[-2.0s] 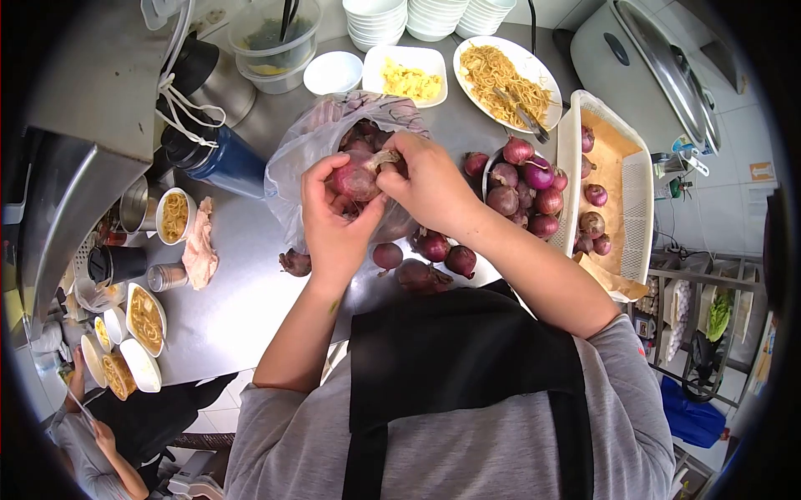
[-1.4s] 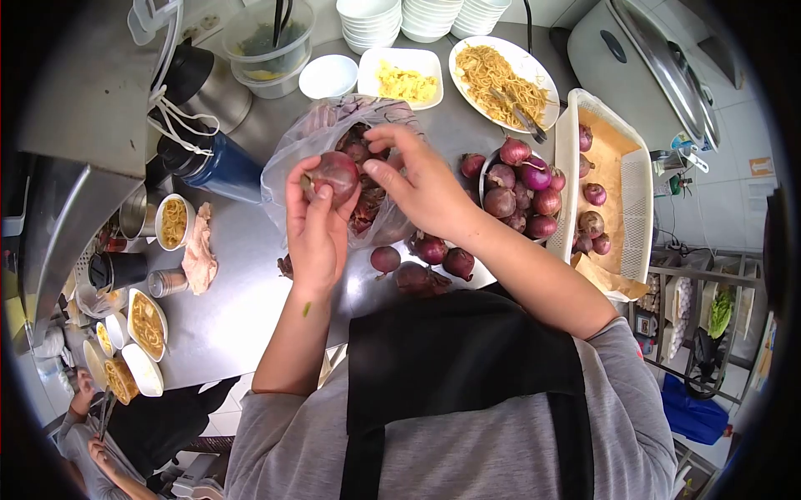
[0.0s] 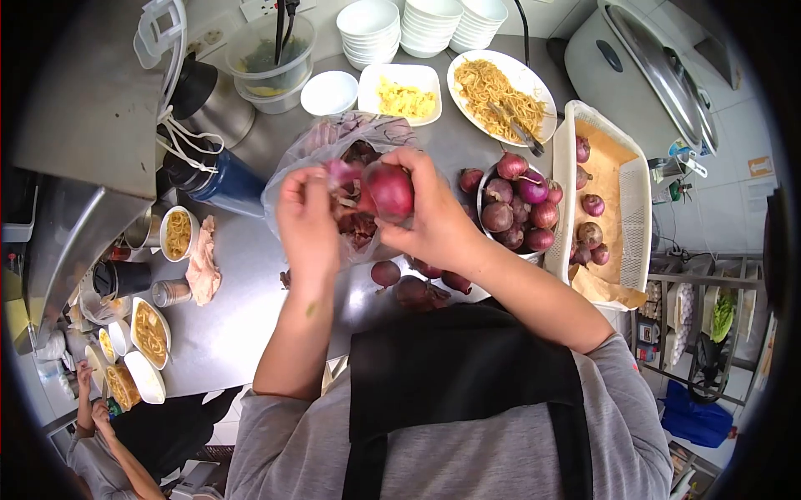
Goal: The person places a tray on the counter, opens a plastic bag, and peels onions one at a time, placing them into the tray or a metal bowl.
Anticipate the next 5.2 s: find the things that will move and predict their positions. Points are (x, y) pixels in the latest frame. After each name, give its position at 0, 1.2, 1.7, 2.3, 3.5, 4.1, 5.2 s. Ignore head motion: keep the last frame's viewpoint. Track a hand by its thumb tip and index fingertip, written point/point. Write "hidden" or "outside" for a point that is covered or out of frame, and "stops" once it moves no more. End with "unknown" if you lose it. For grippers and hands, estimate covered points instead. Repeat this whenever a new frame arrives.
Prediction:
red onion: (388, 191) (398, 196) (408, 173) (467, 153) (609, 193) stops
small red onion: hidden hidden hidden hidden (474, 200) hidden (617, 175)
red onion: hidden hidden hidden hidden hidden (344, 216) (361, 189)
left hand: (323, 169)/(326, 171) (361, 195)/(363, 191) (355, 181)/(350, 158) (357, 179)/(355, 173) (352, 220)/(344, 182) (346, 216)/(342, 186) (347, 188)/(342, 164)
right hand: (380, 220)/(388, 154) (411, 169)/(382, 177) (435, 148)/(393, 160) (502, 139)/(468, 142) (490, 183)/(469, 169) (609, 172)/(595, 158) (362, 203)/(361, 163)

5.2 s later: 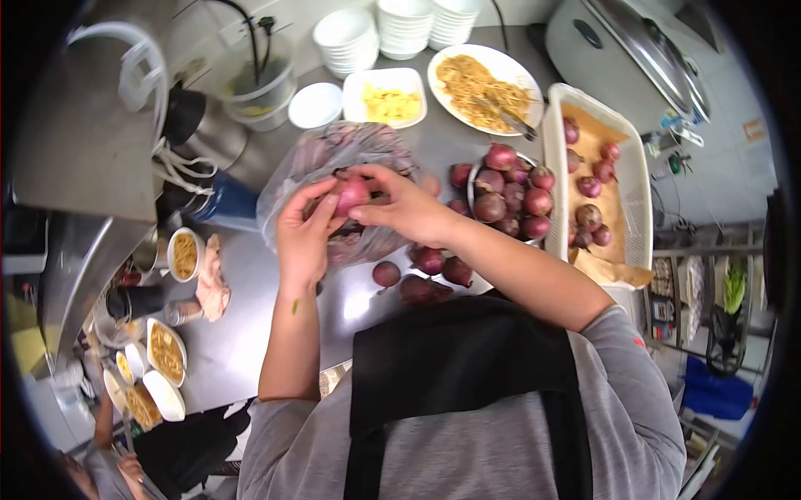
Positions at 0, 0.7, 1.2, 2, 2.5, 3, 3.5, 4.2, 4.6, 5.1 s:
red onion: (350, 195) (367, 197) (365, 193) (386, 196) (381, 207) (383, 214) (383, 213) (431, 208) (609, 188) (616, 243)
left hand: (338, 195)/(330, 174) (319, 187)/(325, 179) (331, 193)/(333, 184) (355, 206)/(346, 172) (359, 211)/(360, 188) (367, 207)/(357, 194) (357, 195)/(352, 192) (325, 190)/(338, 188) (314, 195)/(311, 183) (312, 224)/(300, 207)
right hand: (352, 208)/(349, 170) (350, 219)/(355, 162) (353, 215)/(356, 160) (388, 218)/(378, 164) (388, 232)/(364, 174) (386, 234)/(373, 181) (381, 236)/(379, 180) (472, 205)/(439, 205) (631, 189)/(616, 182) (578, 278)/(592, 254)

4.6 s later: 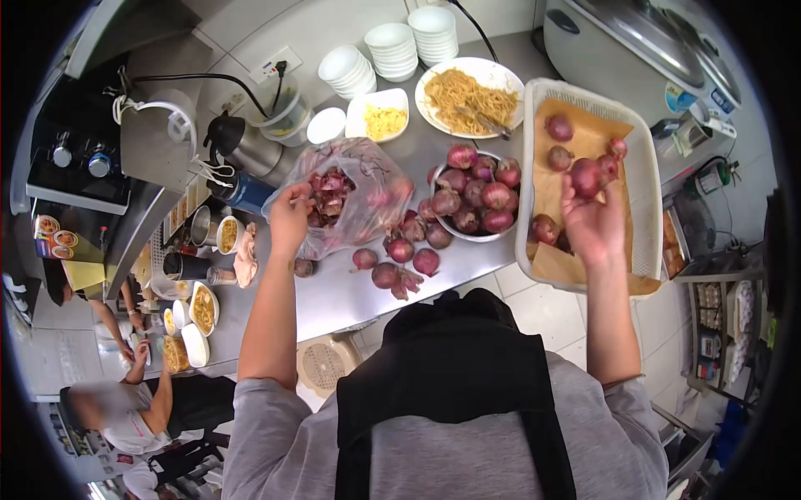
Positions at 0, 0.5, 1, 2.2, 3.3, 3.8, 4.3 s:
red onion: (586, 177) (607, 244) stops
red onion: hidden hidden (300, 204) (341, 204) (332, 201) (331, 203) (324, 202)
left hand: (303, 191)/(305, 184) (314, 216)/(308, 203) (290, 205)/(298, 184) (299, 192)/(300, 184) (306, 202)/(301, 184) (309, 192)/(314, 193) (313, 199)/(318, 193)
right hand: (598, 172)/(579, 166) (527, 270)/(540, 243) (498, 251)/(517, 223) (335, 202)/(343, 184) (328, 199)/(334, 182) (323, 214)/(325, 183) (323, 214)/(320, 184)

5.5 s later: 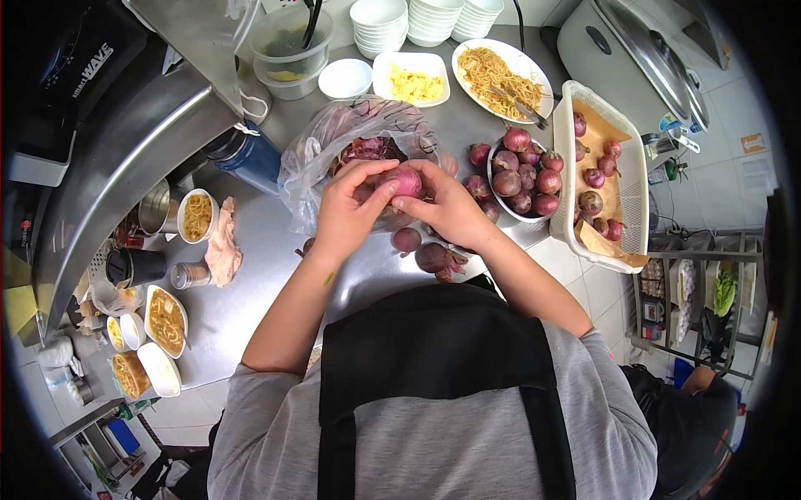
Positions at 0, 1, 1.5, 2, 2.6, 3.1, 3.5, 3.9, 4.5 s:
red onion: (403, 182) (407, 186) (441, 187) (436, 189) (429, 189) (439, 175) (436, 172) (441, 182) (439, 248)
left hand: (396, 186)/(399, 160) (389, 173)/(390, 159) (382, 179)/(381, 157) (415, 200)/(420, 168) (411, 197)/(414, 179) (423, 203)/(414, 155) (417, 190)/(414, 153) (417, 198)/(425, 187) (360, 157)/(362, 152)
right hand: (396, 200)/(398, 167) (402, 198)/(403, 162) (438, 205)/(445, 157) (437, 214)/(441, 151) (429, 213)/(427, 154) (448, 194)/(443, 144) (464, 162)/(416, 164) (464, 158)/(421, 184) (444, 233)/(432, 243)

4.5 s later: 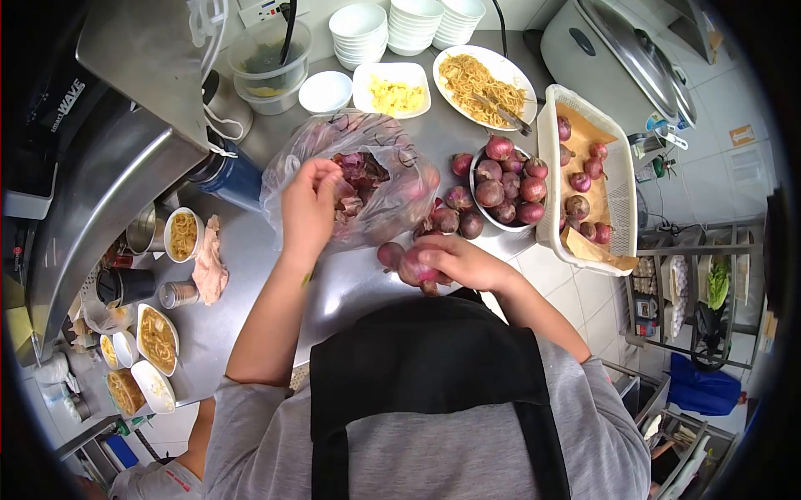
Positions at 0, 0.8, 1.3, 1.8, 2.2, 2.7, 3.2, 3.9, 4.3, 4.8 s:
red onion: (419, 265) (575, 176) (571, 178) hidden hidden hidden hidden hidden hidden hidden
dark brownish onion: hidden hidden (364, 198) (360, 197) (354, 192) (348, 177) (347, 188) (355, 190) (355, 189) (366, 185)
left hand: (339, 174)/(341, 169) (377, 208)/(360, 185) (366, 210)/(352, 177) (364, 207)/(344, 174) (361, 201)/(340, 169) (358, 192)/(348, 152) (345, 197)/(347, 179) (352, 196)/(348, 177) (344, 187)/(338, 182) (329, 184)/(327, 169)
right hand: (424, 251)/(412, 259) (584, 166)/(583, 162) (565, 167)/(565, 165) (559, 173)/(566, 168) (570, 167)/(571, 168) (438, 162)/(433, 149) (363, 190)/(352, 163) (365, 201)/(355, 165) (363, 203)/(356, 160) (376, 195)/(372, 156)

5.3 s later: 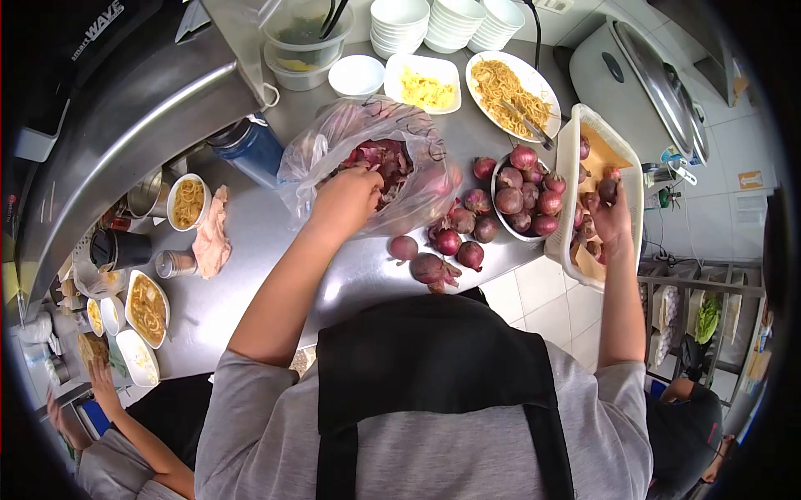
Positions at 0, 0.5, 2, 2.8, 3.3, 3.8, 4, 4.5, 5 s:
dark brownish onion: (608, 190) (598, 170) stops
red onion: hidden (372, 189) (402, 180) (410, 178) (409, 172) (421, 165) (416, 170) (412, 182) (412, 185)
left hand: (373, 195)/(377, 172) (373, 211)/(377, 174) (383, 176)/(381, 175) (357, 153)/(364, 158) (373, 160)/(370, 153) (368, 171)/(366, 157) (372, 171)/(370, 141) (392, 191)/(396, 175) (395, 201)/(396, 189)
right hand: (618, 179)/(605, 177) (462, 187)/(455, 159) (405, 170)/(390, 155) (407, 200)/(415, 152) (424, 179)/(416, 141) (445, 157)/(419, 144) (441, 157)/(414, 146) (435, 161)/(403, 155) (433, 160)/(401, 155)

